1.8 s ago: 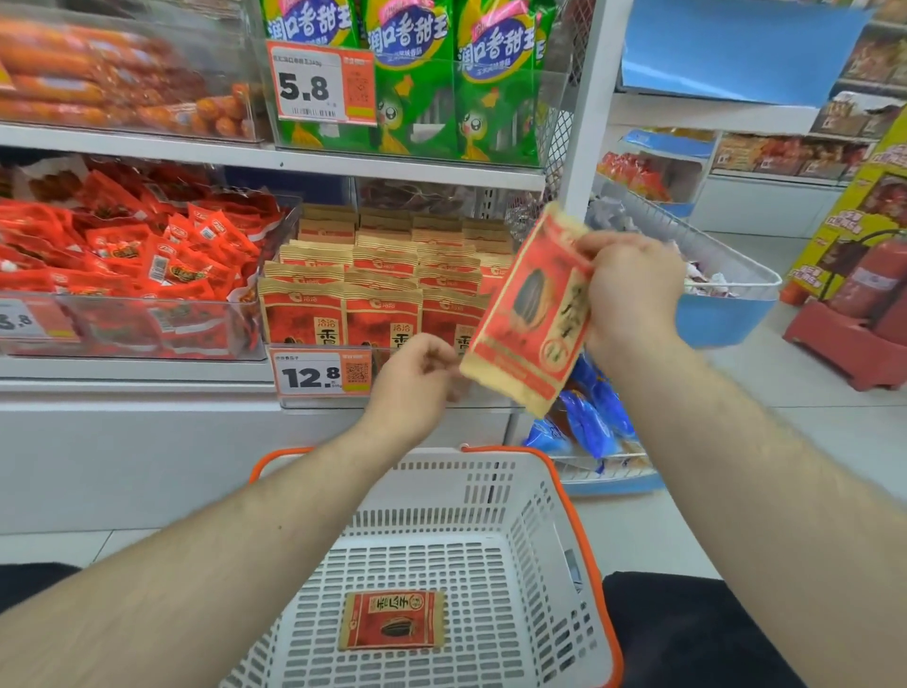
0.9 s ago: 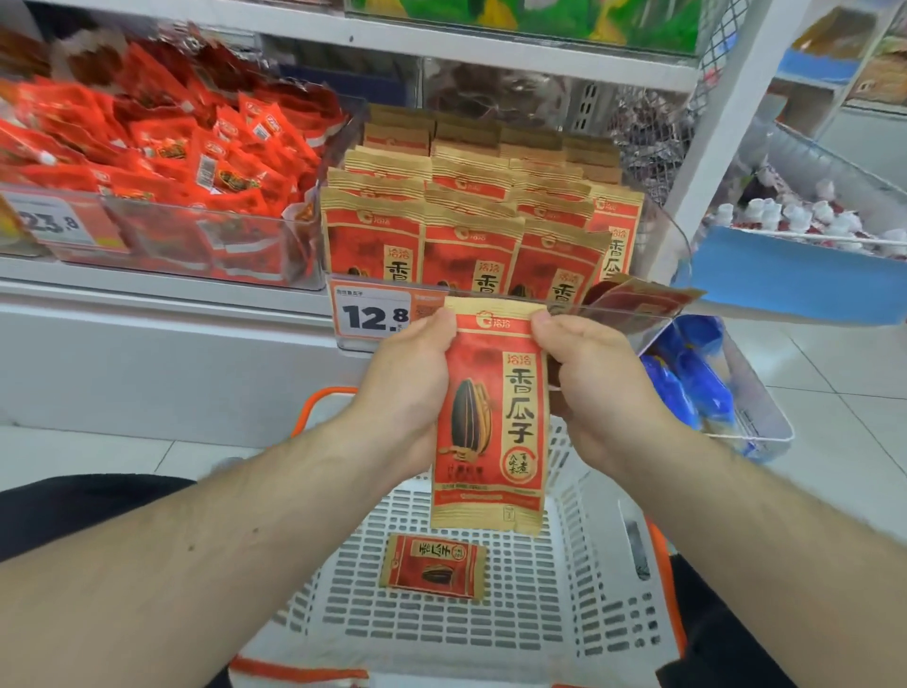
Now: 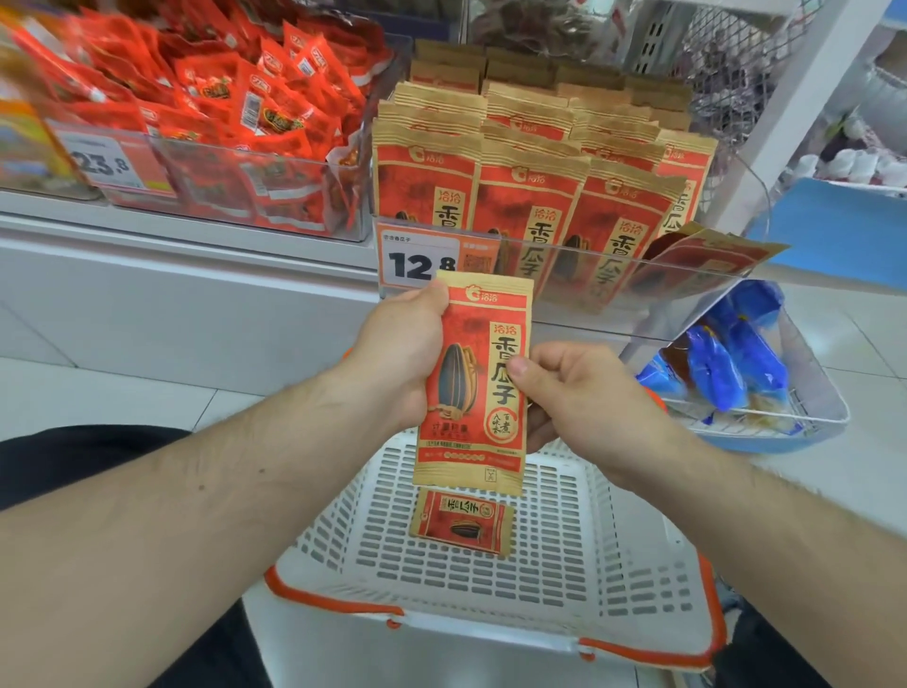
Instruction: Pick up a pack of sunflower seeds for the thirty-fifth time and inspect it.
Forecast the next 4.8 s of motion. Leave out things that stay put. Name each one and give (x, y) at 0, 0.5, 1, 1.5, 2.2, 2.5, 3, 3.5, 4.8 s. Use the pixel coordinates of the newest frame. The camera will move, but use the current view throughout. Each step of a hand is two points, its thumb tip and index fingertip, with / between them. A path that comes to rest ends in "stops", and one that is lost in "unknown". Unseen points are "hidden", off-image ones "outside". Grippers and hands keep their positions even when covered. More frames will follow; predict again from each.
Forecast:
red and tan sunflower seed pack: (476, 383) (483, 373) (470, 397) (509, 422) (492, 402) (488, 388) (468, 377) (493, 384) (492, 389)
left hand: (442, 280)/(472, 300) (442, 283)/(474, 305) (464, 304)/(497, 346) (537, 300)/(555, 379) (490, 291)/(509, 353) (471, 282)/(492, 339) (452, 276)/(485, 329) (469, 266)/(523, 317) (450, 310)/(480, 322)
right hand: (508, 361)/(501, 397) (505, 415)/(491, 377) (478, 400)/(478, 409) (533, 346)/(525, 374) (504, 385)/(515, 421) (490, 427)/(506, 462) (481, 456)/(493, 459) (484, 409)/(489, 414) (522, 369)/(516, 418)

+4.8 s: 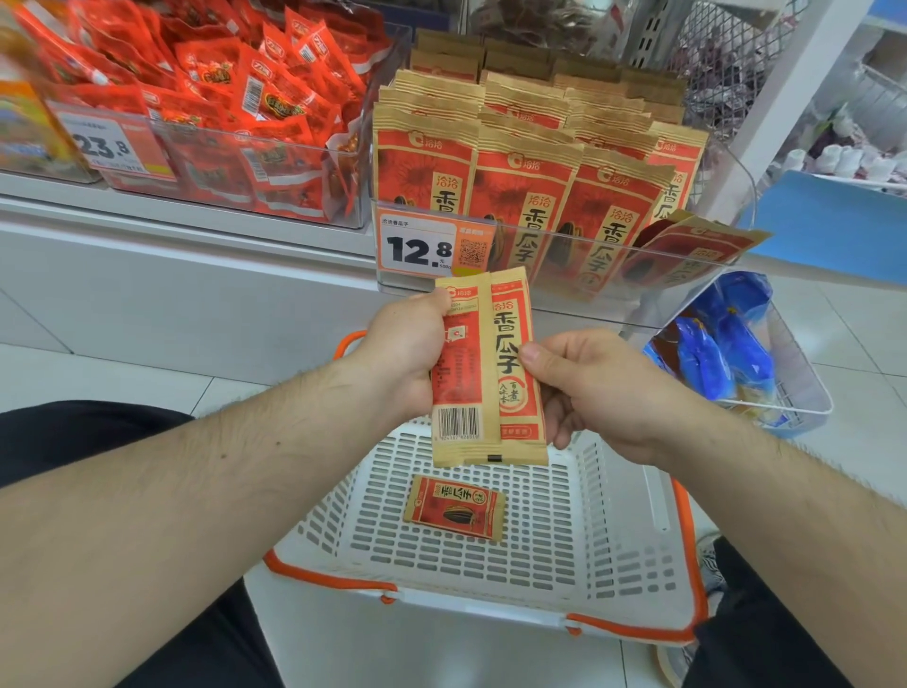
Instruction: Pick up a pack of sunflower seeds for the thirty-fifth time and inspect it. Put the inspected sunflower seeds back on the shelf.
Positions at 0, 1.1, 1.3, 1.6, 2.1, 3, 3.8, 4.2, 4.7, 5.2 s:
red and tan sunflower seed pack: (488, 369) (488, 391) (501, 405) (501, 404) (497, 390) (468, 359) (504, 328) (573, 294) (852, 109) (754, 135)
left hand: (447, 293)/(477, 305) (502, 297)/(516, 362) (522, 300)/(550, 379) (543, 304)/(562, 378) (510, 299)/(533, 374) (457, 270)/(483, 313) (467, 273)/(512, 298) (536, 264)/(543, 290) (641, 123)/(666, 152) (671, 230)/(687, 192)
right hand: (517, 350)/(510, 396) (521, 330)/(510, 363) (527, 340)/(514, 369) (529, 325)/(516, 362) (513, 335)/(510, 368) (486, 444)/(492, 445) (508, 351)/(517, 341) (573, 308)/(580, 295) (876, 133)/(868, 133) (769, 149)/(774, 130)

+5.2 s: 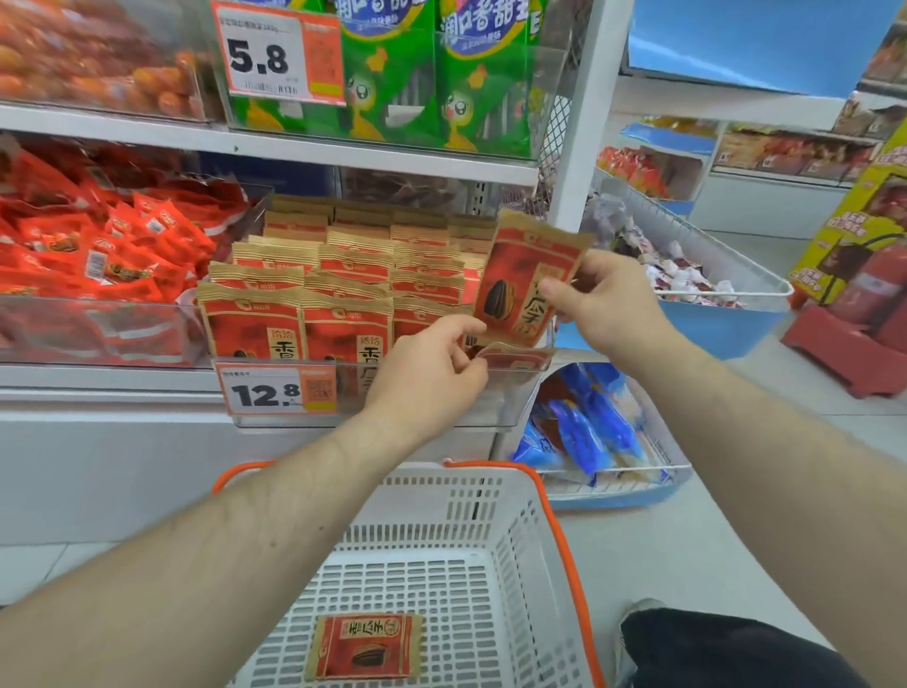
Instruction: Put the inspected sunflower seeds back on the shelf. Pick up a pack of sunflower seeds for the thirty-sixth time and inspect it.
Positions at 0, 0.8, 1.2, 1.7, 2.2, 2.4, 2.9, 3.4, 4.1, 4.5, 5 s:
red and tan sunflower seed pack: (522, 281) (491, 299) (494, 307) (498, 317) (501, 327) stops
red and tan sunflower seed pack: (507, 366) (514, 364) (513, 328) (482, 304) (405, 487) (397, 499) (365, 505) (353, 500) (338, 492) (331, 528) (362, 548)
left hand: (480, 356)/(487, 323) (489, 333)/(503, 338) (480, 284)/(492, 291) (423, 192)/(424, 216) (359, 392)/(396, 401) (347, 406)/(384, 407) (314, 414)/(349, 420) (306, 415)/(334, 423) (292, 413)/(322, 420) (327, 426)/(336, 498) (371, 435)/(386, 511)
right hand: (542, 285)/(537, 275) (491, 276)/(495, 288) (558, 193)/(529, 234) (476, 252)/(479, 271) (423, 371)/(399, 417) (412, 383)/(382, 414) (378, 441)/(376, 488) (370, 489)/(373, 516) (356, 560)/(342, 493) (341, 497)/(343, 535) (369, 457)/(365, 491)

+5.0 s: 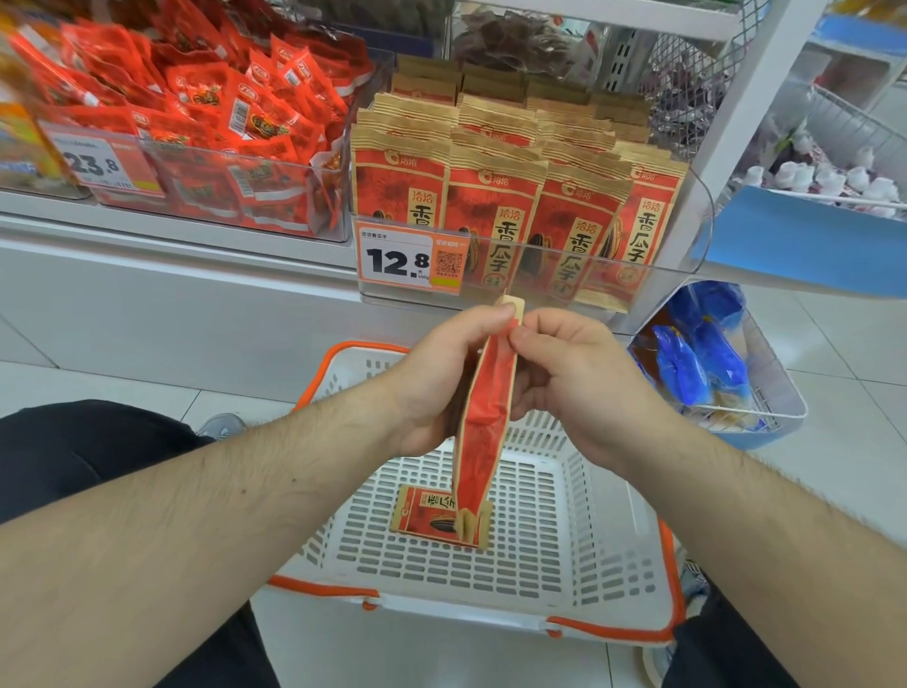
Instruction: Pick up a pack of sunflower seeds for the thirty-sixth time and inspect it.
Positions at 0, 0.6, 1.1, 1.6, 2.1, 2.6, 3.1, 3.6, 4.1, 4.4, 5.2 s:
red and tan sunflower seed pack: (486, 416) (464, 375) (443, 361) (456, 365) (481, 352) (491, 381) (472, 372) (463, 363) (488, 388) (487, 387) (458, 351)
left hand: (513, 306)/(535, 375) (456, 279)/(474, 322) (426, 266)/(463, 303) (427, 256)/(480, 257) (457, 267)/(491, 284) (475, 282)/(510, 310) (439, 284)/(477, 320) (428, 285)/(466, 318) (513, 298)/(538, 386) (510, 300)/(529, 411) (464, 277)/(490, 314)
right hand: (507, 329)/(505, 357) (467, 390)/(490, 415) (466, 440)/(471, 455) (457, 407)/(449, 414) (460, 376)/(467, 380) (544, 298)/(521, 356) (497, 350)/(500, 397) (483, 392)/(484, 383) (511, 331)/(506, 369) (499, 336)/(497, 370) (468, 433)/(500, 456)

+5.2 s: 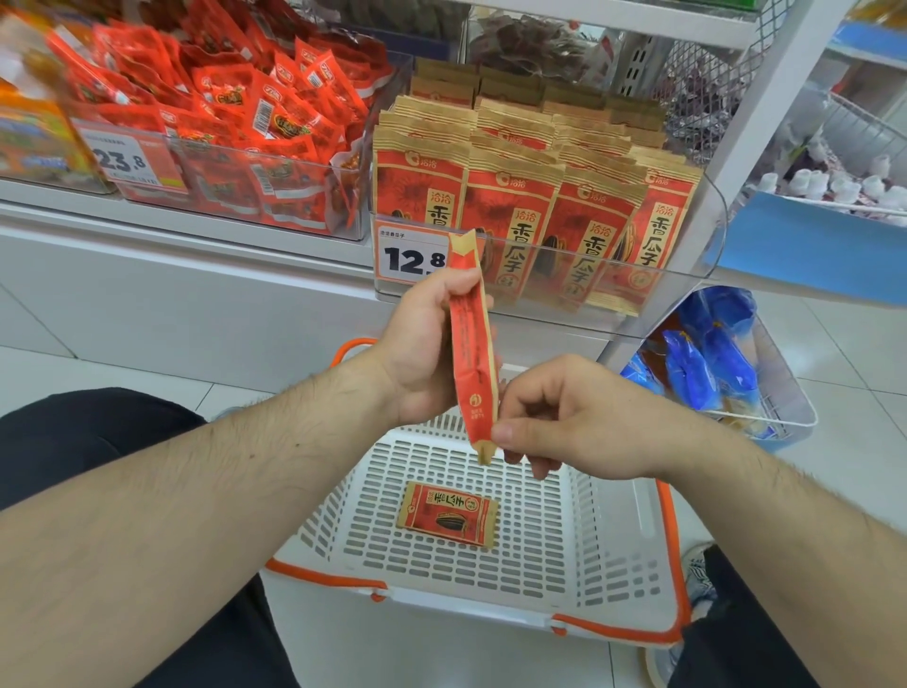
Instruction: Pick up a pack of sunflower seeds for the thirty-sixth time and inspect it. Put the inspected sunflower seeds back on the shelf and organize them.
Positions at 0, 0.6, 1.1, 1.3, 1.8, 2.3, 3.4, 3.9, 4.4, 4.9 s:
red and tan sunflower seed pack: (473, 348) (533, 326) (746, 181) (843, 107) (667, 239) (614, 163) stops
clear plastic bin of sunflower seed packs: (531, 209) (531, 209) (531, 209) (531, 209) (531, 209) (533, 204) (518, 158) (515, 165) (514, 157) (514, 157)
left hand: (480, 276)/(504, 313) (526, 296)/(544, 304) (534, 243)/(553, 261) (516, 249)/(534, 244) (505, 263)/(518, 250) (467, 265)/(400, 242) (472, 185)/(455, 194) (463, 195)/(463, 235) (502, 164)/(499, 91) (509, 162)/(508, 77)
right hand: (482, 428)/(513, 451) (520, 365)/(527, 343) (746, 223)/(753, 200) (843, 150)/(849, 127) (701, 212)/(698, 192) (690, 266)/(689, 277) (597, 224)/(584, 222) (593, 220)/(578, 243) (527, 155)/(553, 109) (542, 135)/(564, 75)

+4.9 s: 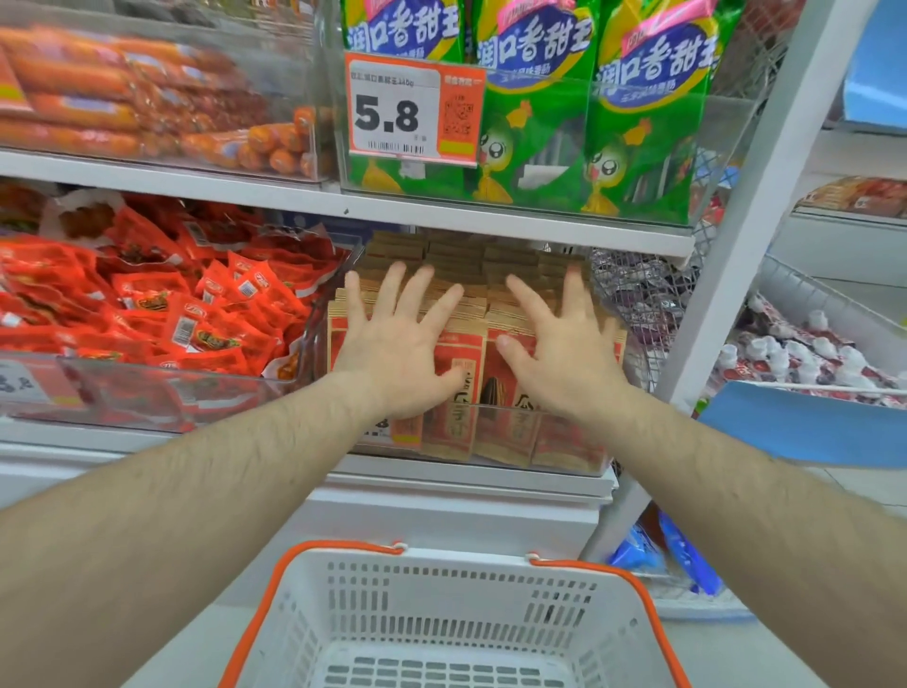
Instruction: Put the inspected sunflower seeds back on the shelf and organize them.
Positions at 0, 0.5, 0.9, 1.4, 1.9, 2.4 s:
left hand: (467, 359)/(457, 276) (453, 327)/(438, 274) (434, 348)/(419, 291) (433, 345)/(416, 296) (435, 344)/(415, 285) (434, 346)/(414, 287)
right hand: (499, 332)/(515, 273) (535, 320)/(559, 290) (520, 337)/(532, 302) (534, 337)/(519, 338) (575, 386)/(583, 336) (565, 310)/(579, 285)

